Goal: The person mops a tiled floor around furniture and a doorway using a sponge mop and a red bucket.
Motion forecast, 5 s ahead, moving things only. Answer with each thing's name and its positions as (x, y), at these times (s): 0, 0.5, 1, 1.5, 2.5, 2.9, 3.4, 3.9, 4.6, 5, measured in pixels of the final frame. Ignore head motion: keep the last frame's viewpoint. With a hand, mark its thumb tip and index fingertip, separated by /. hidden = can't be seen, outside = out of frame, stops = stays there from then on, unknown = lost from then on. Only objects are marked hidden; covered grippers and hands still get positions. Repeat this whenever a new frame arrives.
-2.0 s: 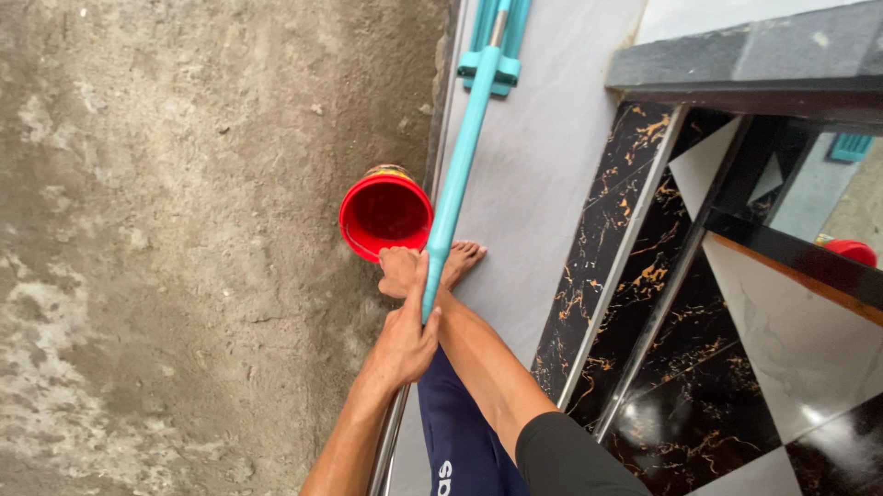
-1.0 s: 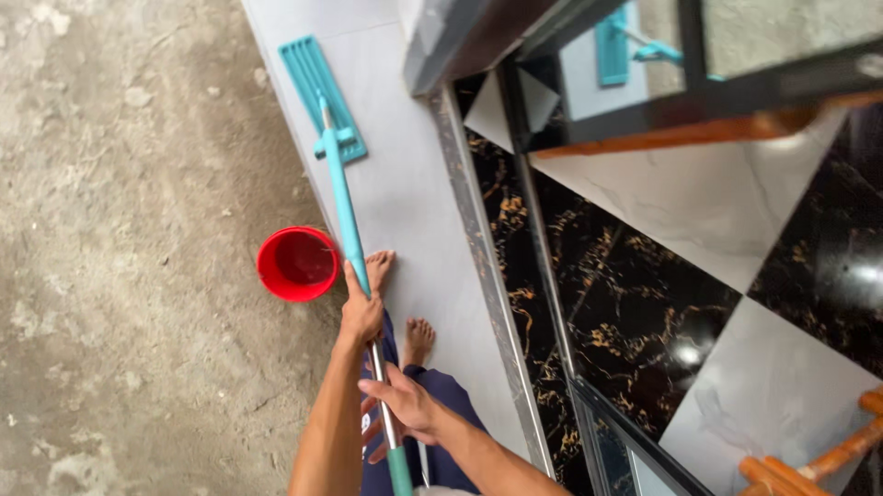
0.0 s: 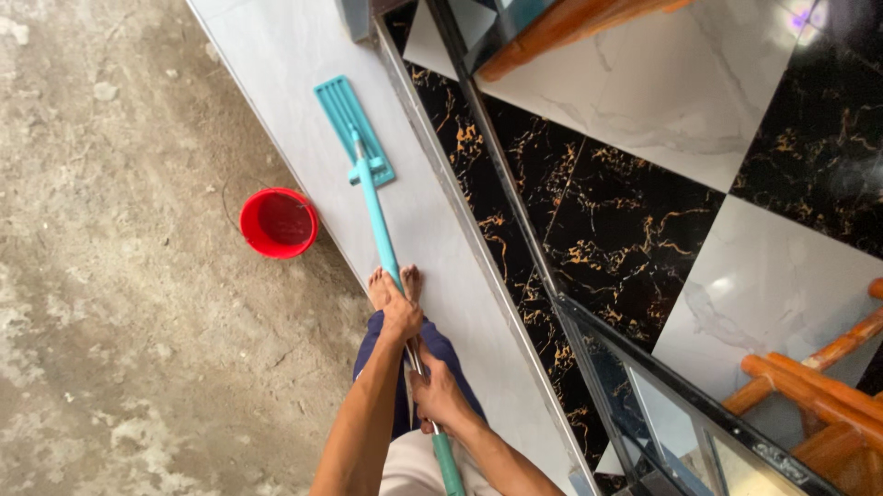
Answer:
turquoise flat sponge mop: (388, 259) (377, 296) (500, 319) (453, 262) (368, 283) (483, 301) (494, 345) (456, 380) (545, 397) (516, 416)
left hand: (414, 299)/(406, 263) (406, 324)/(363, 303) (514, 349)/(480, 322) (466, 289)/(433, 262) (394, 295)/(376, 270) (496, 326)/(464, 299) (509, 371)/(479, 344) (479, 401)/(447, 371) (554, 411)/(523, 385) (525, 427)/(491, 404)
right hand: (413, 373)/(417, 332) (433, 401)/(427, 360) (553, 433)/(547, 398) (486, 356)/(479, 329) (415, 372)/(404, 343) (527, 398)/(520, 369) (543, 460)/(533, 423) (513, 489)/(498, 451) outside/(585, 477) outside/(551, 493)

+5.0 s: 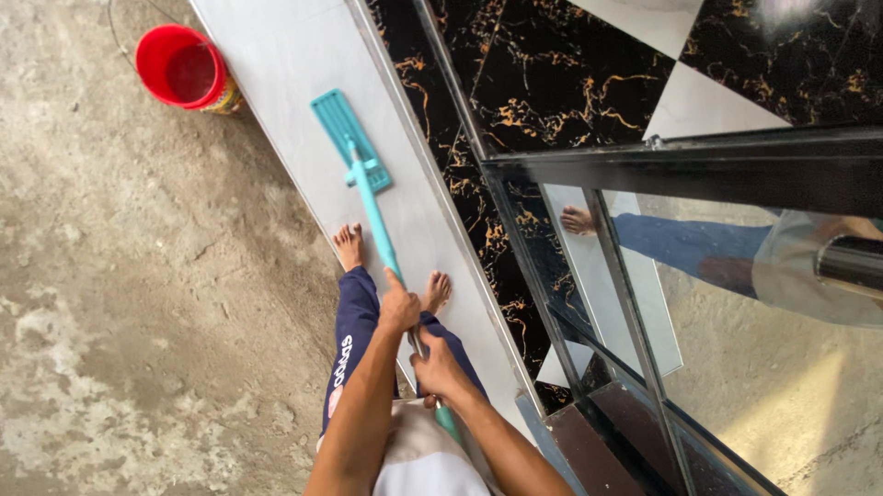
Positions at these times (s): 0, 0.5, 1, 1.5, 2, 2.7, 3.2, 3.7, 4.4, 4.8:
turquoise flat sponge mop: (390, 262) (372, 298) (490, 314) (430, 315) (406, 303) (489, 353) (459, 327) (454, 326) (401, 366) (435, 416)
left hand: (416, 295)/(381, 270) (406, 326)/(365, 310) (511, 350)/(479, 318) (451, 340)/(422, 312) (433, 325)/(399, 297) (471, 379)/(496, 352) (491, 388)/(477, 374) (467, 363)/(462, 357) (421, 400)/(420, 393) (459, 432)/(454, 428)
right hand: (414, 357)/(408, 326) (424, 388)/(412, 358) (530, 422)/(527, 386) (465, 419)/(456, 383) (448, 397)/(441, 366) (529, 443)/(517, 410) (539, 482)/(509, 449) (495, 480)/(506, 490) outside outside

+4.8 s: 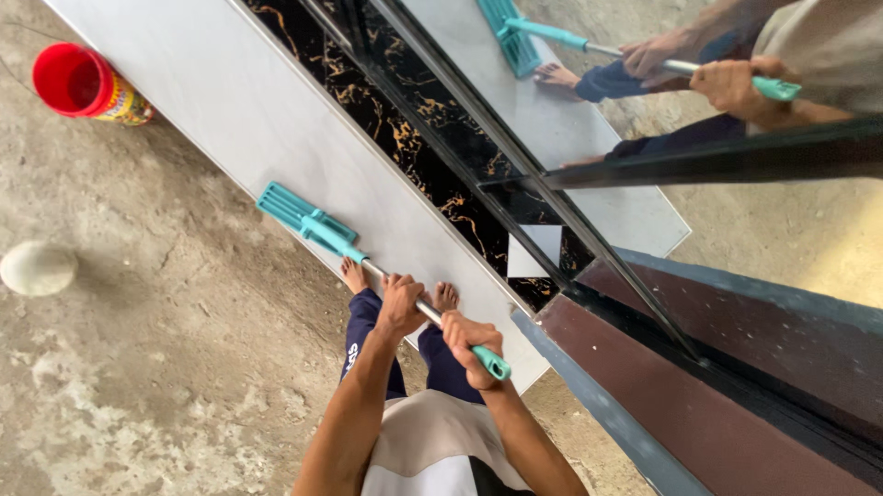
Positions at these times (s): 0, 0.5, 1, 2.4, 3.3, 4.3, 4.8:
turquoise flat sponge mop: (375, 270) (465, 272) (486, 281) (393, 261) (440, 283) (458, 320) (473, 378)
left hand: (429, 304)/(422, 302) (486, 318)/(479, 317) (497, 327)/(485, 324) (424, 306)/(414, 301) (473, 322)/(464, 321) (492, 346)/(487, 341) (512, 392)/(500, 391)
right hand: (454, 347)/(467, 357) (524, 391)/(533, 400) (544, 397)/(551, 408) (452, 348)/(464, 359) (507, 371)/(515, 387) (540, 425)/(551, 432) (571, 494)/(578, 495)

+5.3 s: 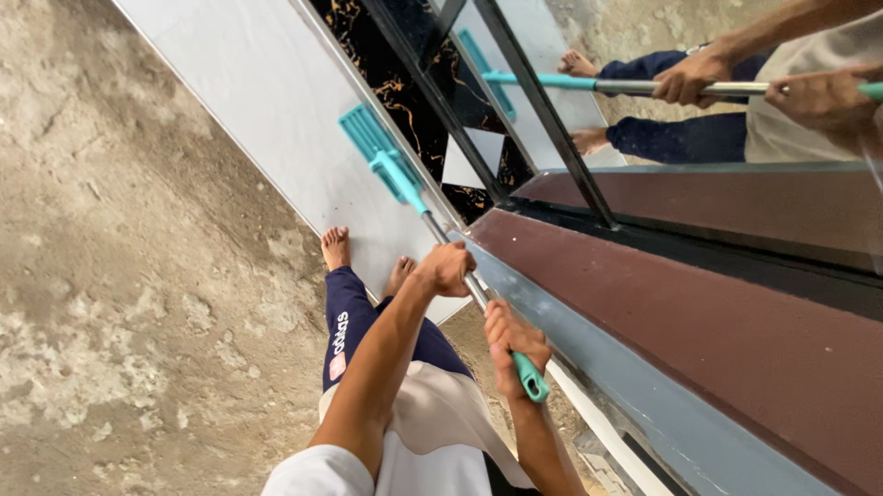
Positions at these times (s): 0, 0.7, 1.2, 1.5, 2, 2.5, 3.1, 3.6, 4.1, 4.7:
turquoise flat sponge mop: (437, 233) (445, 285) (356, 306) (374, 268) (410, 249) (453, 263) (378, 294) (319, 300) (294, 291) (308, 350)
left hand: (459, 286)/(454, 278) (479, 322)/(470, 317) (412, 314)/(406, 292) (415, 298)/(410, 294) (443, 290)/(435, 287) (486, 312)/(475, 303) (432, 331)/(418, 325) (371, 349)/(360, 339) (308, 339)/(296, 336) (315, 390)/(306, 386)
right hand: (498, 339)/(499, 356) (542, 366)/(546, 375) (481, 320)/(491, 333) (480, 325)/(488, 336) (498, 333)/(504, 349) (504, 380)/(514, 391) (438, 397)/(457, 406) (292, 470)/(318, 479) (231, 449)/(239, 460) outside

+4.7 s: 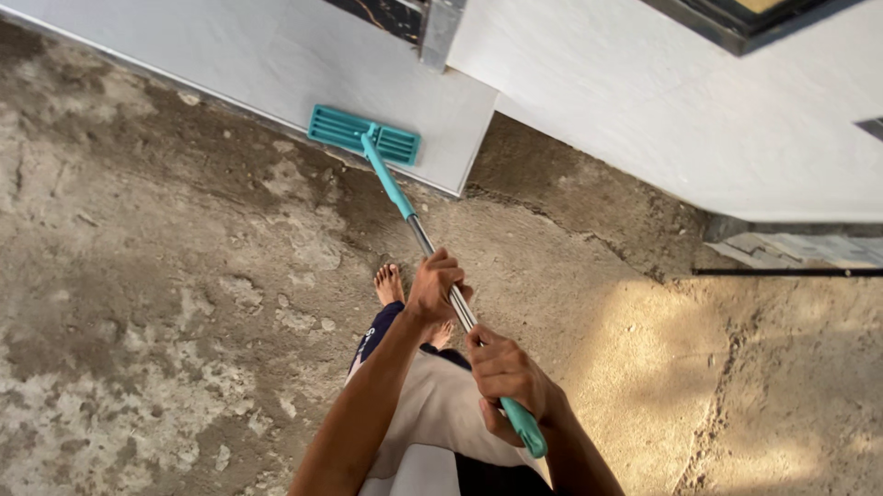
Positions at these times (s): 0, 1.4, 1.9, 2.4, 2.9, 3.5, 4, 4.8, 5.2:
turquoise flat sponge mop: (425, 245) (434, 194) (399, 216) (357, 172) (369, 156) (393, 178) (396, 186) (389, 207) (388, 209)
left hand: (462, 291)/(450, 291) (458, 247)/(449, 251) (418, 280)/(401, 278) (381, 234)/(369, 238) (397, 219)/(386, 218) (425, 239)/(414, 239) (418, 249)/(405, 244) (395, 233)/(393, 238) (393, 230)/(389, 233)
right hand: (484, 401)/(502, 401) (458, 334)/(473, 343) (388, 388)/(408, 388) (332, 326)/(347, 327) (367, 289)/(385, 291) (412, 282)/(433, 291) (390, 286)/(408, 291) (385, 335)/(407, 329) (387, 334)/(402, 329)

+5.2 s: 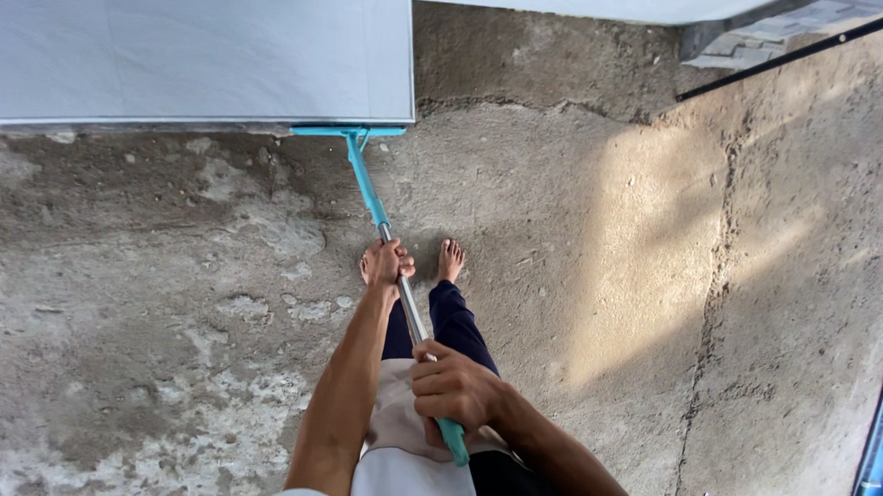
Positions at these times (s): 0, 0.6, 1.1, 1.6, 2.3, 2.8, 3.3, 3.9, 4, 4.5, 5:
turquoise flat sponge mop: (388, 240) (400, 240) (408, 245) (397, 246) (399, 253) (387, 255) (347, 250) (225, 271) (192, 273) (66, 292) (52, 283)
left hand: (397, 239)/(394, 243) (411, 250)/(403, 251) (415, 252)/(410, 255) (401, 242)/(400, 254) (376, 238)/(395, 253) (369, 232)/(386, 246) (362, 232)/(357, 249) (273, 255)/(259, 250) (246, 245)/(237, 256) (166, 248)/(164, 253) (174, 235)/(158, 248)
right hand: (430, 417)/(444, 412) (437, 474)/(456, 448) (445, 470)/(470, 450) (441, 432)/(458, 427) (415, 426)/(441, 418) (433, 444)/(460, 438) (380, 440)/(403, 440) outside outside outside outside

